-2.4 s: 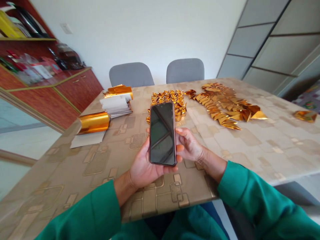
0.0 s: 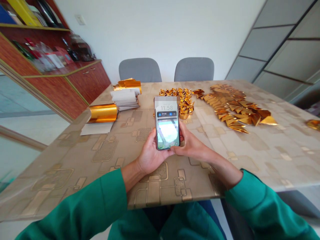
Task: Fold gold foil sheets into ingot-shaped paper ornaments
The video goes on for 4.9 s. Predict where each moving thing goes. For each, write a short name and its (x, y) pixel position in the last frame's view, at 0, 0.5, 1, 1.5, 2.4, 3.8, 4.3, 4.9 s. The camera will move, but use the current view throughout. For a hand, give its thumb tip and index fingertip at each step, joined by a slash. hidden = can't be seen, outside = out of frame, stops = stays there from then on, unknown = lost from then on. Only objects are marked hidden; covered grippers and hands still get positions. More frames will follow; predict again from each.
right hand: (168, 146)/(168, 120) (180, 138)/(175, 121) (180, 135)/(174, 126) (167, 147)/(165, 132) (176, 138)/(171, 129) (170, 133)/(172, 128) (172, 131)/(172, 128) (169, 133)/(172, 130)

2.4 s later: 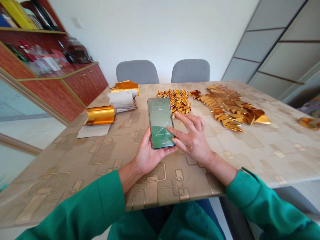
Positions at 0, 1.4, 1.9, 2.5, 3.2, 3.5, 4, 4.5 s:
black smartphone: (162, 123) (166, 127) stops
left hand: (152, 128)/(166, 126) (156, 130)/(172, 127) (156, 130)/(171, 127) (156, 131)/(173, 129) stops
right hand: (173, 138)/(168, 129) (167, 133)/(169, 128) (169, 131)/(169, 128) (166, 134)/(169, 131) stops

